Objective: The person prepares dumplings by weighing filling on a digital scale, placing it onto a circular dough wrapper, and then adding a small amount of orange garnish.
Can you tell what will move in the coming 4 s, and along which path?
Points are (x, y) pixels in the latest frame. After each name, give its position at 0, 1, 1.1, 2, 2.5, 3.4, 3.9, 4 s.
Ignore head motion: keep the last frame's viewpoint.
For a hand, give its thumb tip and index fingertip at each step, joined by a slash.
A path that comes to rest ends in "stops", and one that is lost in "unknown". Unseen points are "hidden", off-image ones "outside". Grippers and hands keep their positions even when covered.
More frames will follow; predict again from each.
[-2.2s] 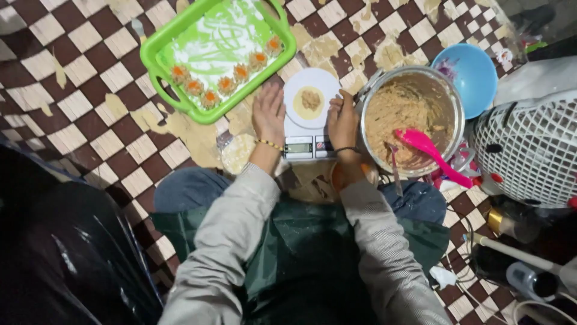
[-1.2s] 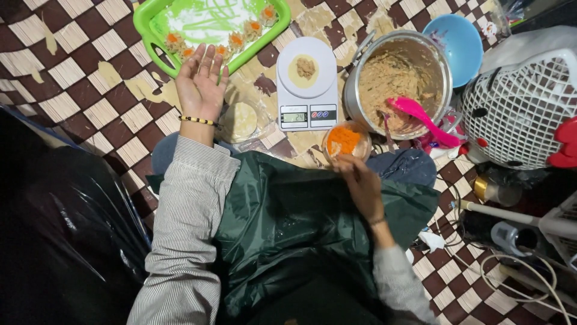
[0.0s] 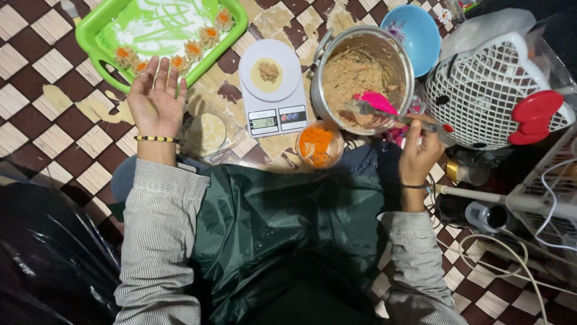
metal fork: (389, 115) (396, 127) (396, 126) (393, 128) (304, 76) (308, 68) (379, 132) (371, 137)
right hand: (419, 121)/(410, 117) (433, 137)/(429, 136) (433, 137)/(427, 133) (420, 138)/(418, 135) (334, 85)/(329, 98) (336, 78)/(330, 70) (388, 145)/(383, 134) (383, 154)/(374, 139)

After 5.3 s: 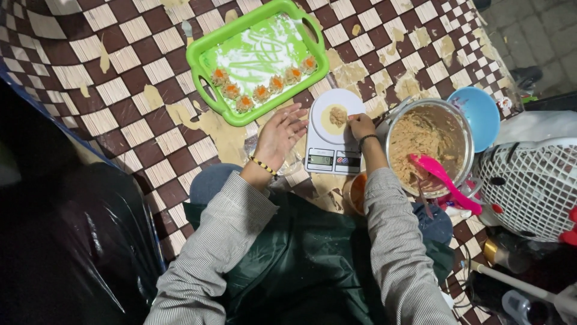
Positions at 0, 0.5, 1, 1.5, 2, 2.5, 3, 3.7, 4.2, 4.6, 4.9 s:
dumpling wrapper with filling: (335, 118) (335, 120) (337, 120) (345, 181) (381, 227) (387, 241) (391, 247) (384, 249) (388, 253) (391, 255) (391, 257)
left hand: (287, 113)/(298, 104) (283, 114)/(294, 104) (279, 119)/(290, 109) (307, 162)/(346, 146) (339, 193)/(383, 174) (335, 206)/(391, 183) (339, 204)/(402, 190) (345, 194)/(408, 189) (352, 185)/(415, 188) (355, 185)/(417, 192) (361, 185)/(420, 193)
right hand: (350, 120)/(350, 120) (350, 117)/(350, 121) (351, 117)/(350, 118) (372, 184)/(364, 173) (389, 231)/(396, 225) (402, 243)/(398, 237) (408, 248)/(404, 238) (392, 253)/(397, 251) (417, 257)/(401, 243) (401, 257)/(394, 249) (397, 251)/(396, 241)

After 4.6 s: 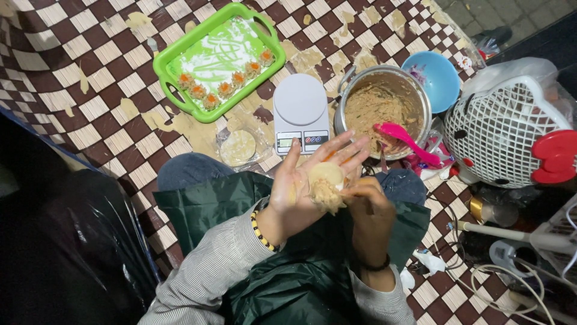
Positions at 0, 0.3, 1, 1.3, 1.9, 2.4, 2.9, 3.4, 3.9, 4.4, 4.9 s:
dumpling wrapper with filling: (326, 186) (327, 188) (328, 191) (328, 196) (331, 181) (333, 188) (330, 184) (270, 141) (241, 123) (243, 123) (251, 127)
left hand: (298, 137)/(350, 132) (301, 135)/(353, 132) (300, 133)/(350, 125) (304, 133)/(355, 129) (293, 132)/(341, 117) (303, 136)/(346, 112) (302, 127)/(359, 107) (233, 108)/(273, 86) (205, 100)/(231, 77) (205, 100)/(234, 76) (210, 102)/(244, 78)
right hand: (344, 192)/(342, 190) (340, 187)/(343, 182) (351, 187)/(346, 184) (341, 192)/(345, 189) (349, 189)/(355, 185) (309, 240)/(384, 154) (311, 185)/(379, 145) (374, 172)/(369, 149) (328, 162)/(331, 162) (330, 166)/(333, 169) (331, 164)/(336, 159)

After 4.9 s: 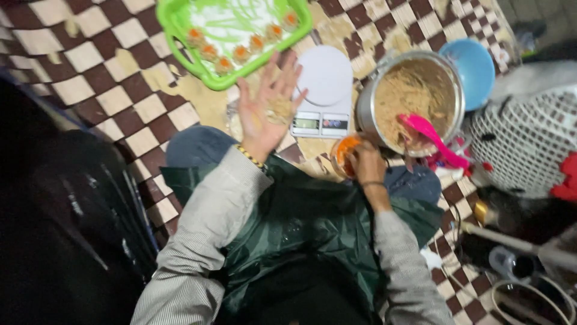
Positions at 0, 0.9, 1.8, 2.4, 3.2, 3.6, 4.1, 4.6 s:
dumpling wrapper with filling: (279, 111) (317, 137) (326, 147) (327, 151) (331, 156) (345, 162) (341, 133) (176, 16)
left hand: (235, 76)/(277, 52) (277, 96)/(318, 71) (288, 99)/(338, 75) (295, 97)/(345, 79) (306, 101)/(352, 83) (321, 103)/(369, 90) (324, 125)/(337, 124) (167, 4)/(176, 7)
right hand: (349, 154)/(354, 149) (328, 156)/(327, 136) (346, 166)/(336, 139) (343, 167)/(336, 146) (346, 159)/(339, 138) (315, 174)/(396, 122) (336, 170)/(409, 109) (359, 193)/(387, 158)

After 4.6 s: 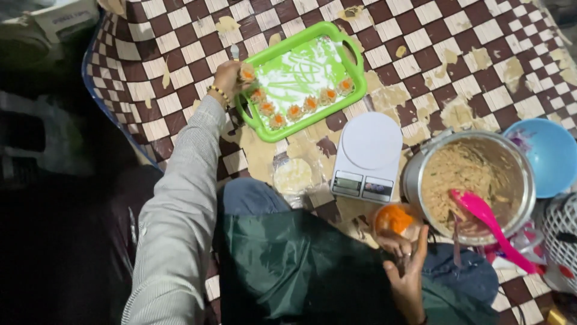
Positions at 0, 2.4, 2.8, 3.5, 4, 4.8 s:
dumpling wrapper with filling: (246, 75) (259, 64) stops
right hand: (390, 261)/(426, 229) (367, 255)/(392, 230) (366, 251)/(390, 224) (296, 177)/(290, 159) (297, 176)/(291, 158) (309, 171)/(307, 152)

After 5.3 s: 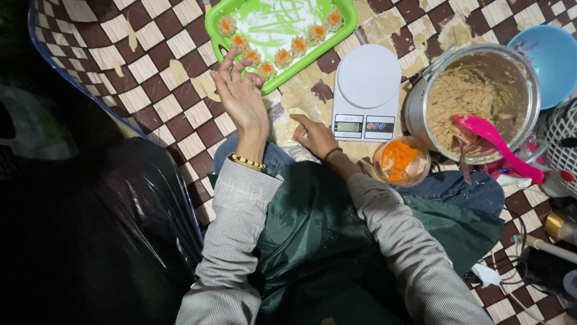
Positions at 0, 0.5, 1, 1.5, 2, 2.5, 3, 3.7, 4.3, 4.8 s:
metal fork: (463, 161) (463, 161) (463, 161) (463, 161) (463, 161) (463, 161) (463, 161) (467, 169) (478, 110) (467, 103)
plain round dough wrapper: hidden hidden (292, 122) (294, 117) (289, 120) (288, 130) (335, 126) (345, 139) stops
left hand: (212, 73)/(235, 49) (212, 74)/(235, 49) (254, 69)/(265, 62) (301, 122)/(294, 130) (293, 140)/(290, 145) (290, 145)/(287, 148) (318, 110)/(348, 106) (338, 128)/(347, 109) stops
right hand: (296, 138)/(290, 117) (299, 136)/(291, 118) (305, 124)/(308, 104) (301, 130)/(297, 106) (299, 128)/(298, 106) (314, 116)/(314, 93) (368, 119)/(382, 93) (453, 182)/(460, 172) (490, 96)/(483, 99) (479, 105)/(471, 112)

